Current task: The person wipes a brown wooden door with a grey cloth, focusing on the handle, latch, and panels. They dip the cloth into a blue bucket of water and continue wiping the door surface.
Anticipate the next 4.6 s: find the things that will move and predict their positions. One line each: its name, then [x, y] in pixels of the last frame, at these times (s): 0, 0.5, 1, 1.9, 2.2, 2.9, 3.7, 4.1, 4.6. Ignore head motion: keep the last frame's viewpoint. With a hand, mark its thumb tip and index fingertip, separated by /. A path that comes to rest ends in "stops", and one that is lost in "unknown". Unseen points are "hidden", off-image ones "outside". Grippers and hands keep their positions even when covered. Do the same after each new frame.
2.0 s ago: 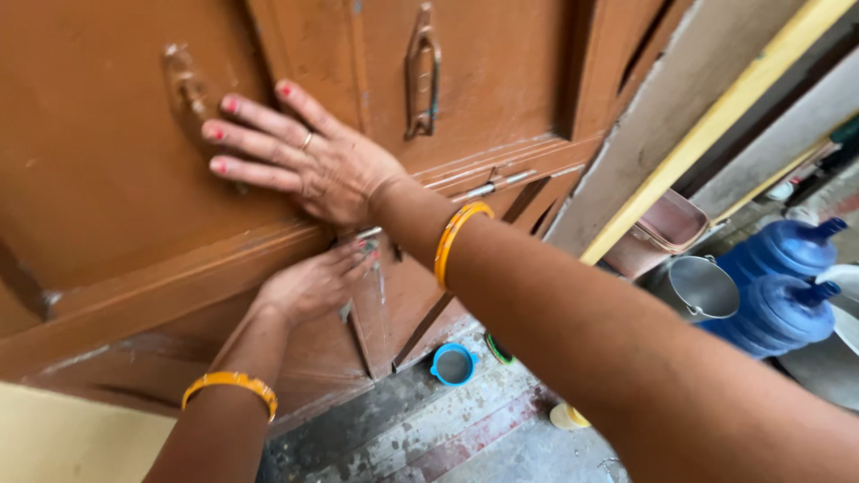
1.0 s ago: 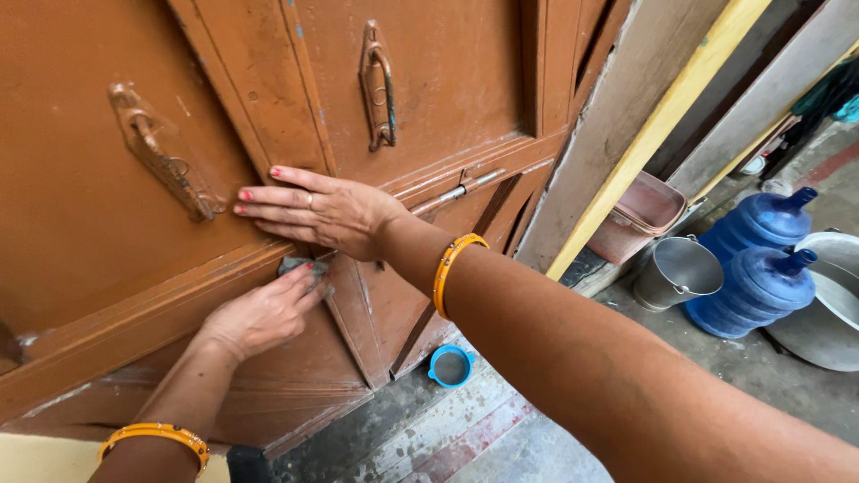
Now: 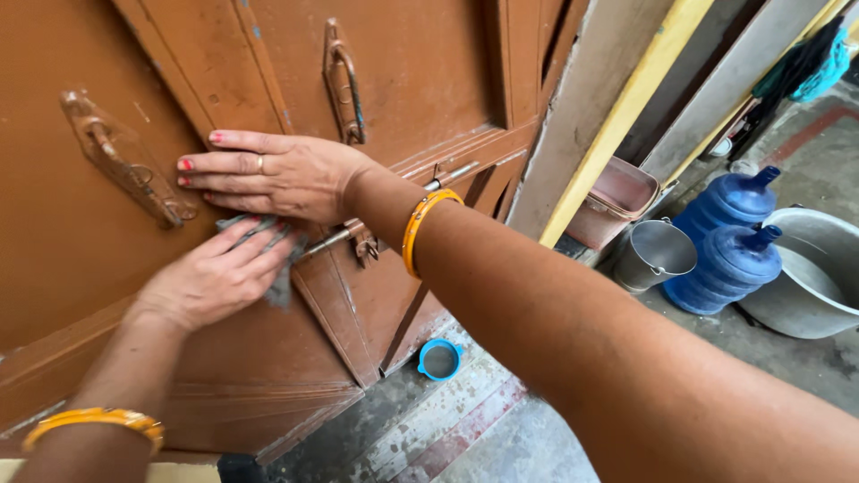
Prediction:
grey cloth: [266, 251] [248, 239] [210, 259] [176, 269] [81, 308] [34, 287] outside outside outside
left hand: [261, 275]/[285, 240] [246, 254]/[258, 229] [193, 283]/[199, 269] [159, 294]/[167, 277] [77, 345]/[85, 324] [76, 280]/outside outside outside outside
right hand: [271, 216]/[208, 191] [264, 202]/[200, 182] [271, 208]/[214, 188] [270, 206]/[217, 191] [270, 209]/[217, 192] [218, 187]/[160, 175] [213, 198]/[139, 207] [217, 219]/[141, 212] [105, 66]/outside

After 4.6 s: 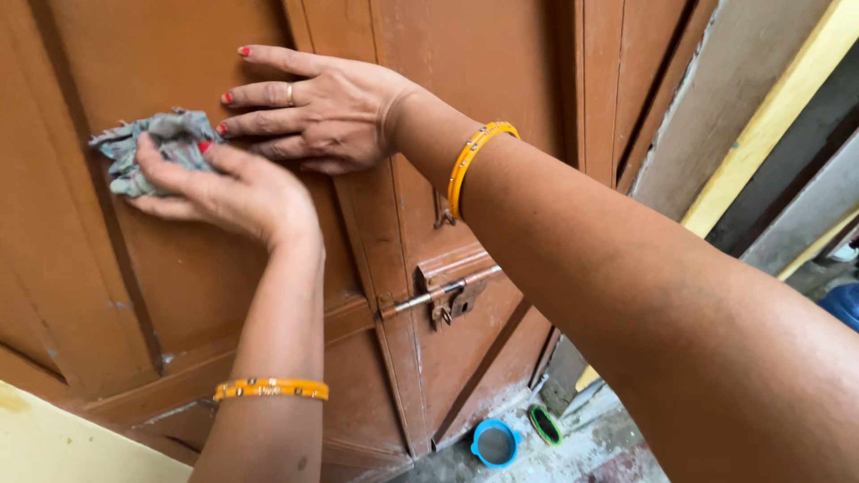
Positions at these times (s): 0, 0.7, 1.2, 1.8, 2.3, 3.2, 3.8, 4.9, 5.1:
grey cloth: [158, 153] outside [196, 31] outside outside outside outside outside outside
left hand: [207, 153]/[131, 140] outside [246, 75]/[235, 21] outside outside outside outside outside outside
right hand: [300, 172]/[244, 151] [318, 143]/[274, 114] [334, 148]/[281, 123] [338, 150]/[280, 127] [308, 21]/outside outside outside outside outside

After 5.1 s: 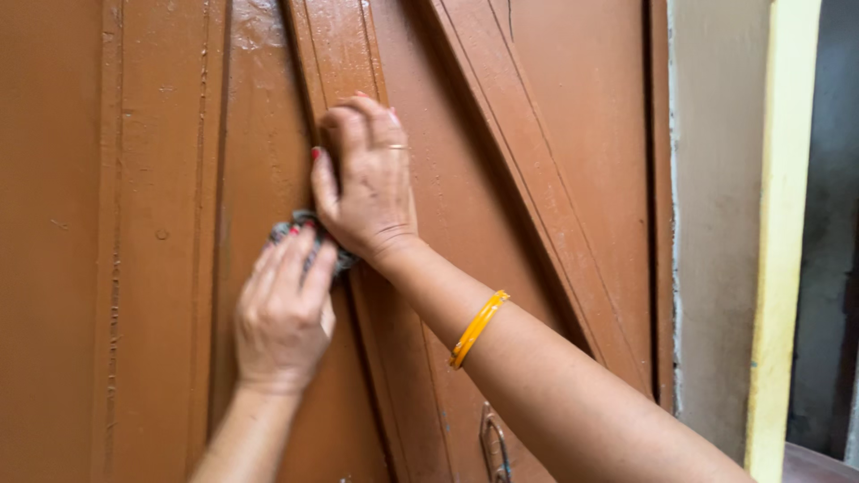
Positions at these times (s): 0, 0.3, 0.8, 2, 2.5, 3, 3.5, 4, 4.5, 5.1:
grey cloth: [309, 241] [291, 233] [322, 330] [333, 435] outside outside outside outside outside outside
left hand: [315, 270]/[328, 239] [301, 266]/[313, 230] [319, 355]/[328, 321] [337, 466]/[337, 428] outside outside outside/[346, 482] outside outside outside
right hand: [323, 152]/[330, 113] [321, 173]/[311, 103] [297, 255]/[314, 170] [306, 331]/[326, 255] [316, 405]/[329, 326] [356, 458]/[360, 387] [355, 458]/[358, 389] [296, 444]/[292, 368] outside/[325, 445] [331, 448]/[313, 415]

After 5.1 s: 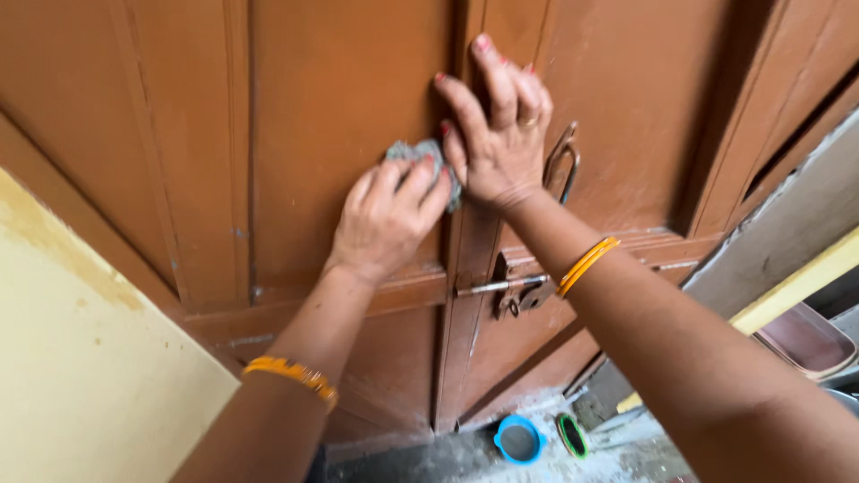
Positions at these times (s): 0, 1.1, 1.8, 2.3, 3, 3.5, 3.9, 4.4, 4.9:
grey cloth: [423, 172] [385, 131] [390, 73] [410, 78] [428, 149] [429, 186] [430, 190] [452, 111] [401, 124]
left hand: [430, 195]/[442, 173] [362, 169]/[366, 162] [358, 141]/[365, 105] [374, 160]/[383, 108] [388, 142]/[414, 122] [395, 164]/[421, 146] [397, 166]/[421, 149] [387, 158]/[403, 140] [342, 172]/[353, 154]
right hand: [447, 125]/[444, 78] [409, 179]/[380, 126] [389, 138]/[370, 68] [400, 135]/[392, 76] [427, 191]/[441, 132] [436, 217]/[445, 170] [439, 216]/[436, 170] [428, 140]/[421, 105] [372, 187]/[366, 161]

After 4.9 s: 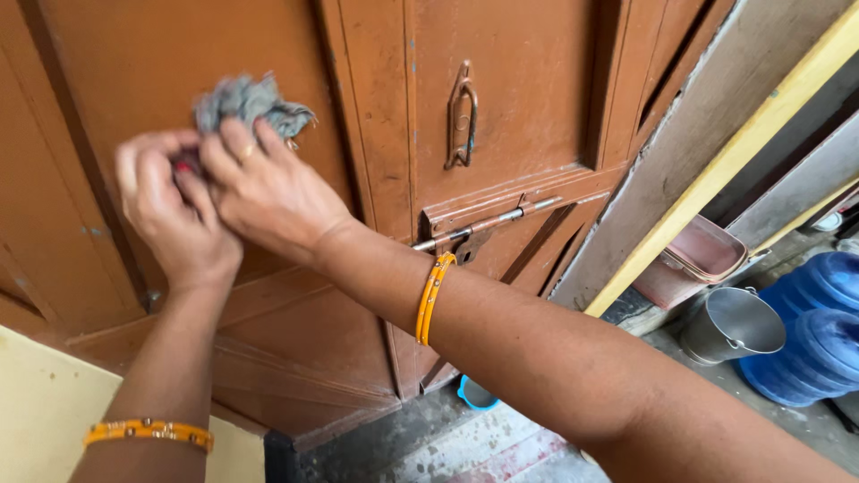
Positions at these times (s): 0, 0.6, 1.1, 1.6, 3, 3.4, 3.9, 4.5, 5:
grey cloth: [250, 110] [287, 197] [273, 150] [303, 178] [334, 241] [345, 219] [351, 215] [354, 192] [347, 190]
left hand: [185, 180]/[193, 157] [233, 130]/[230, 48] [234, 126]/[242, 56] [229, 172]/[246, 97] [298, 222]/[319, 155] [288, 199]/[325, 125] [296, 221]/[317, 130] [293, 222]/[304, 136] [299, 227]/[300, 137]
right hand: [232, 191]/[219, 162] [286, 259]/[283, 237] [286, 228]/[276, 210] [297, 215]/[299, 167] [357, 246]/[343, 207] [362, 233]/[354, 188] [361, 239]/[346, 194] [355, 233]/[352, 188] [344, 226]/[335, 183]

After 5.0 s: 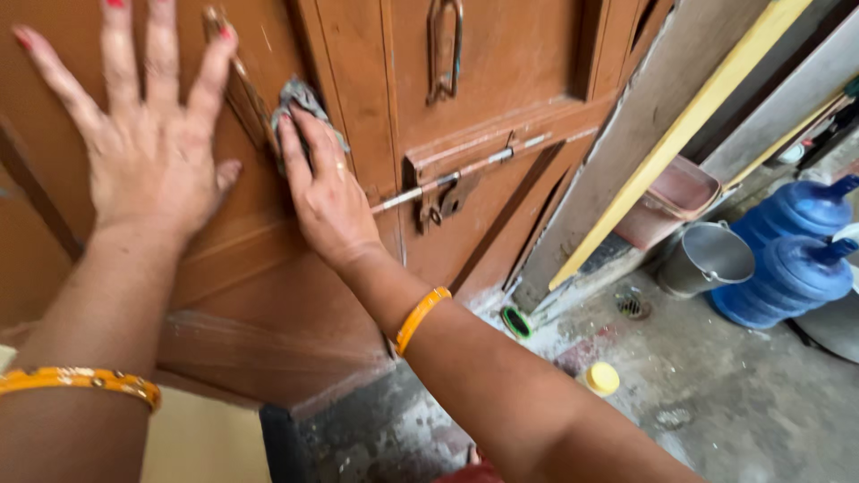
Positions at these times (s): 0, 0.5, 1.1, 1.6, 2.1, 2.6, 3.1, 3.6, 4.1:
grey cloth: [303, 118] [266, 189] [309, 192] [270, 194] [263, 206] [183, 231] [174, 237] [268, 209] [294, 214]
left hand: [246, 164]/[229, 38] [240, 157]/[221, 46] [271, 212]/[289, 152] [230, 282]/[187, 221] [234, 300]/[178, 239] [174, 299]/[118, 253] [192, 324]/[105, 268] [196, 269]/[174, 227] [246, 275]/[196, 214]
right hand: [305, 165]/[286, 108] [284, 209]/[276, 191] [319, 217]/[293, 191] [301, 215]/[269, 189] [290, 217]/[267, 198] [154, 273]/[127, 248] [138, 273]/[118, 258] [296, 217]/[270, 197] [309, 229]/[284, 212]

